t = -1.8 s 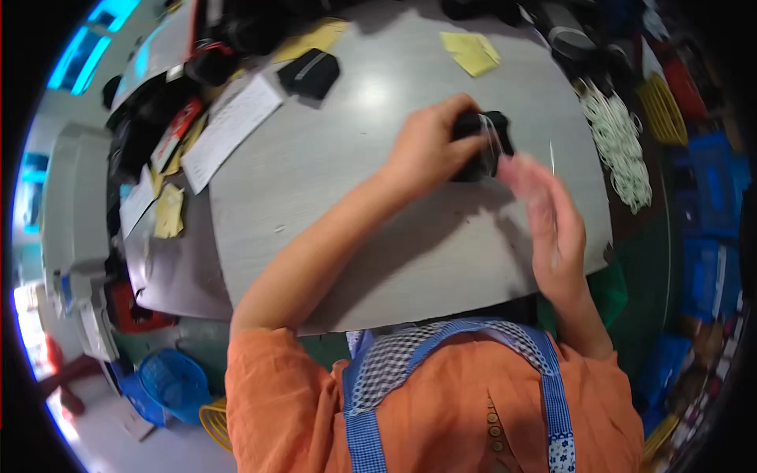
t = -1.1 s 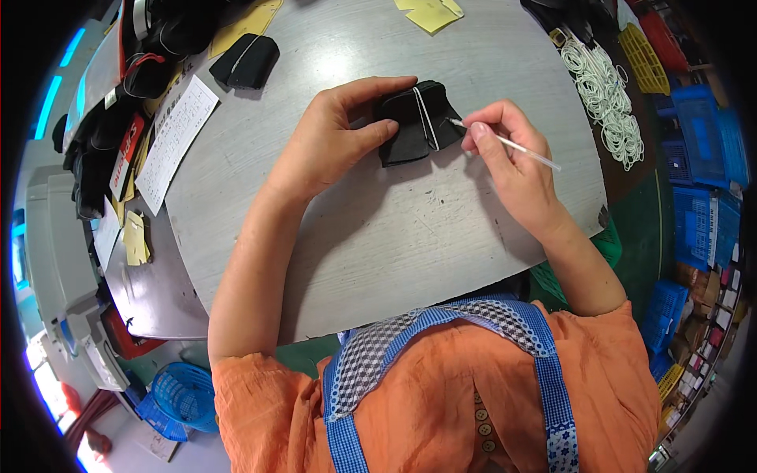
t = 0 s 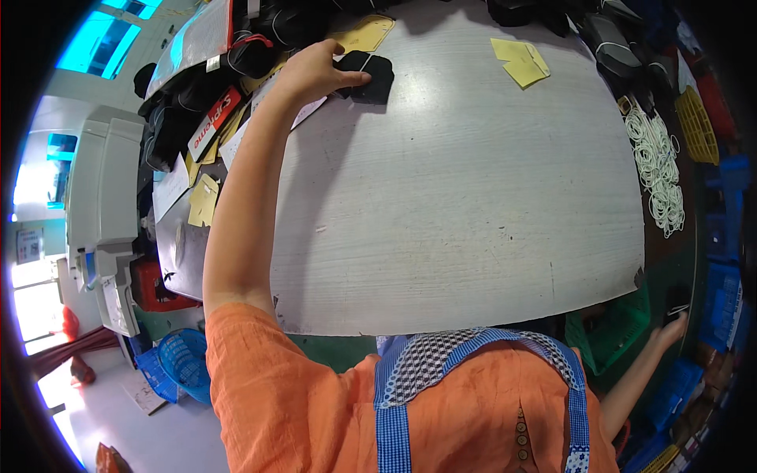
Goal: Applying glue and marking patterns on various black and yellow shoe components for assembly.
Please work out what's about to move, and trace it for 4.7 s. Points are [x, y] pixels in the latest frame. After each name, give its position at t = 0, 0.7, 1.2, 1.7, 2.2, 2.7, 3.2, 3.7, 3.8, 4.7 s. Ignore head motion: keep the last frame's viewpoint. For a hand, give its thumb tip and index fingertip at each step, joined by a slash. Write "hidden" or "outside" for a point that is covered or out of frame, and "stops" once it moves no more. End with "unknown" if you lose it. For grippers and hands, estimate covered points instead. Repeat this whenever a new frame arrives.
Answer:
bundle of black shoe pieces: [364, 77] [426, 94] [467, 133] [486, 143] [469, 141] [467, 136] [481, 159] [488, 158] [486, 159] [494, 137]
thin white marking pen: hidden [539, 103] [529, 127] [598, 167] [520, 155] [529, 142] [522, 182] [516, 174] [514, 173] [588, 146]
white rubber band: [364, 64] [422, 88] [486, 124] hidden hidden hidden hidden hidden hidden hidden
left hand: [357, 71]/[336, 51] [409, 75]/[412, 79] [452, 141]/[447, 118] [472, 147]/[462, 132] [491, 156]/[476, 137] [470, 130]/[457, 125] [485, 152]/[473, 153] [487, 157]/[481, 158] [486, 157]/[479, 156] [499, 152]/[484, 123]
right hand: [683, 305]/[683, 299] [492, 72]/[487, 66] [499, 112]/[498, 120] [578, 143]/[573, 146] [463, 185]/[501, 160] [477, 151]/[494, 133] [494, 164]/[499, 161] [490, 176]/[502, 161] [492, 174]/[501, 161] [546, 118]/[536, 95]

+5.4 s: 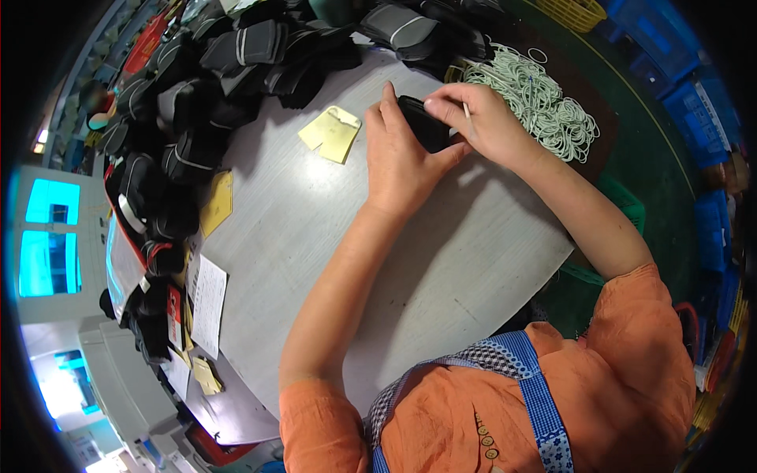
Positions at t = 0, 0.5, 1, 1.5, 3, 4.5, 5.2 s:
bundle of black shoe pieces: [423, 124] [413, 146] [414, 148] [418, 143] [389, 162] [370, 184] [355, 206]
thin white marking pen: [466, 109] [464, 130] [483, 141] [484, 160] [445, 166] [419, 196] [387, 238]
left hand: [453, 147]/[385, 90] [418, 179]/[370, 115] [405, 176]/[380, 126] [410, 172]/[388, 129] [384, 215]/[344, 165] [344, 260]/[317, 220] [330, 278]/[306, 242]
right hand: [426, 110]/[426, 101] [439, 116]/[433, 107] [452, 146]/[451, 138] [460, 169]/[453, 162] [433, 173]/[423, 169] [400, 211]/[389, 208] [371, 245]/[358, 241]

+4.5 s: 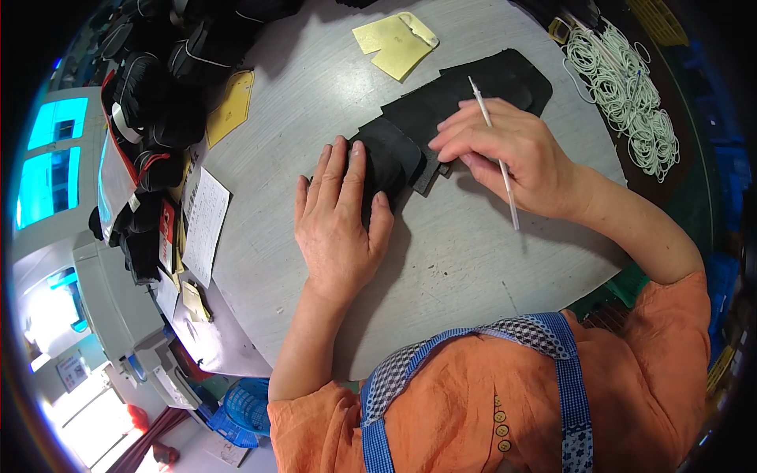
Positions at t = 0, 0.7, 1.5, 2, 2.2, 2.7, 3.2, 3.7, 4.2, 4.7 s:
bundle of black shoe pieces: [438, 118] [420, 134] [418, 136] [415, 137] [419, 132] [412, 151] stops
thin white marking pen: [494, 151] [442, 188] [406, 232] [399, 228] [400, 222] [414, 15] [380, 173] [339, 185] [368, 151] [398, 141]
yellow notched template: [396, 45] [396, 45] [396, 45] [396, 45] [396, 45] [351, 53] [300, 248] [312, 253] [322, 240] [328, 225]
left hand: [378, 199]/[356, 144] [357, 217]/[336, 169] [333, 228]/[323, 188] [348, 236]/[320, 192] [339, 255]/[307, 210] [277, 239]/[250, 207] [312, 269]/[321, 247] [334, 272]/[341, 250] [333, 261]/[348, 233] [332, 250]/[354, 219]
right hand: [465, 161]/[455, 154] [420, 191]/[406, 183] [385, 237]/[374, 233] [385, 239]/[371, 231] [383, 226]/[366, 219] [358, 35]/[350, 15] [334, 169]/[334, 161] [306, 212]/[321, 202] [340, 160]/[355, 167] [368, 157]/[381, 168]

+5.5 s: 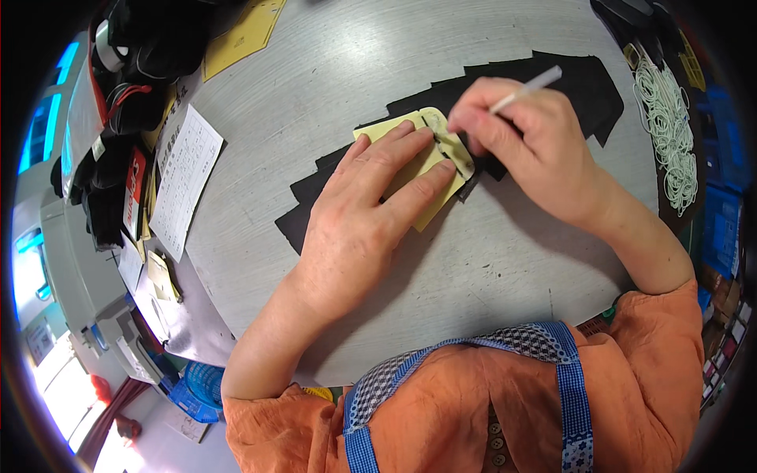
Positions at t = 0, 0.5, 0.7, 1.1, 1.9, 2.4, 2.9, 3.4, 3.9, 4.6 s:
bundle of black shoe pieces: [455, 130] [455, 130] [455, 130] [455, 130] [455, 130] [455, 130] [455, 130] [455, 130] [432, 122] [361, 148]
thin white marking pen: [506, 101] [527, 75] [566, 106] [566, 85] [634, 71] [645, 81] [653, 89] hidden hidden [396, 107]
yellow notched template: [420, 163] [449, 139] [441, 138] [480, 123] [519, 105] [547, 99] [578, 97] [554, 63] [158, 266] [161, 269]
left hand: [395, 197]/[450, 169] [433, 185]/[478, 144] [419, 178]/[471, 143] [455, 168]/[504, 132] [495, 149]/[542, 115] [518, 131]/[563, 111] [555, 125]/[587, 108] [569, 113]/[572, 93] [191, 286]/[170, 256] [392, 178]/[368, 141]
right hand: [461, 121]/[464, 123] [493, 84]/[489, 93] [531, 110]/[524, 125] [541, 84]/[531, 98] [615, 59]/[596, 68] [642, 69]/[621, 74] [653, 76]/[635, 79] [628, 84]/[610, 72] [569, 40]/[558, 40] [366, 172]/[350, 130]

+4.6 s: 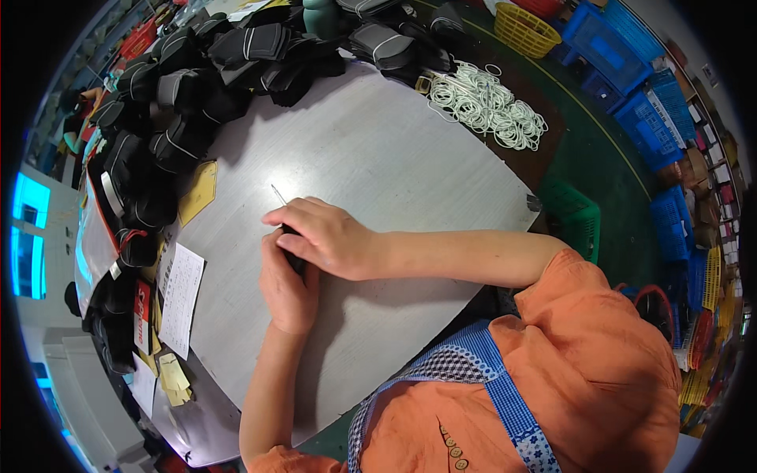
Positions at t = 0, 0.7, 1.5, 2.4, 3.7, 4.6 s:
bundle of black shoe pieces: [293, 248] [347, 179] [305, 191] [371, 202] [522, 203] hidden
thin white marking pen: [284, 201] [426, 147] [411, 246] [442, 193] hidden [374, 233]
white rubber band: hidden hidden [329, 221] [372, 197] [524, 180] hidden
left hand: [311, 252]/[285, 231] [326, 157]/[332, 163] [292, 179]/[281, 172] [357, 220]/[354, 185] [435, 242]/[444, 207] [357, 357]/[326, 330]
right hand: [283, 240]/[267, 220] [387, 161]/[386, 159] [385, 261]/[383, 258] [440, 175]/[414, 168] [533, 186]/[532, 160] [374, 246]/[347, 255]

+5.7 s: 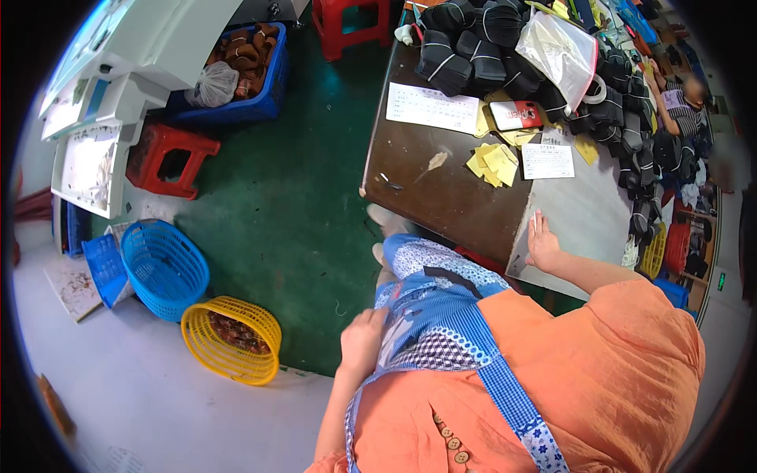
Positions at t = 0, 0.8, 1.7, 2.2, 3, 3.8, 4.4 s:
thin white marking pen: [535, 231] [440, 156] [415, 176] [487, 58] outside [461, 6] [435, 170]
banded stack of yellow templates: hidden hidden [557, 13] [557, 13] [560, 9] [484, 6] [492, 130]
left hand: [380, 326]/[383, 311] [259, 214]/[267, 198] [342, 21]/[354, 22] outside [558, 8]/[566, 11] [494, 6]/[494, 31] [538, 126]/[503, 170]
right hand: [528, 265]/[531, 218] [419, 165]/[421, 142] [396, 177]/[406, 160] [488, 62]/[499, 62] outside outside [450, 138]/[472, 143]

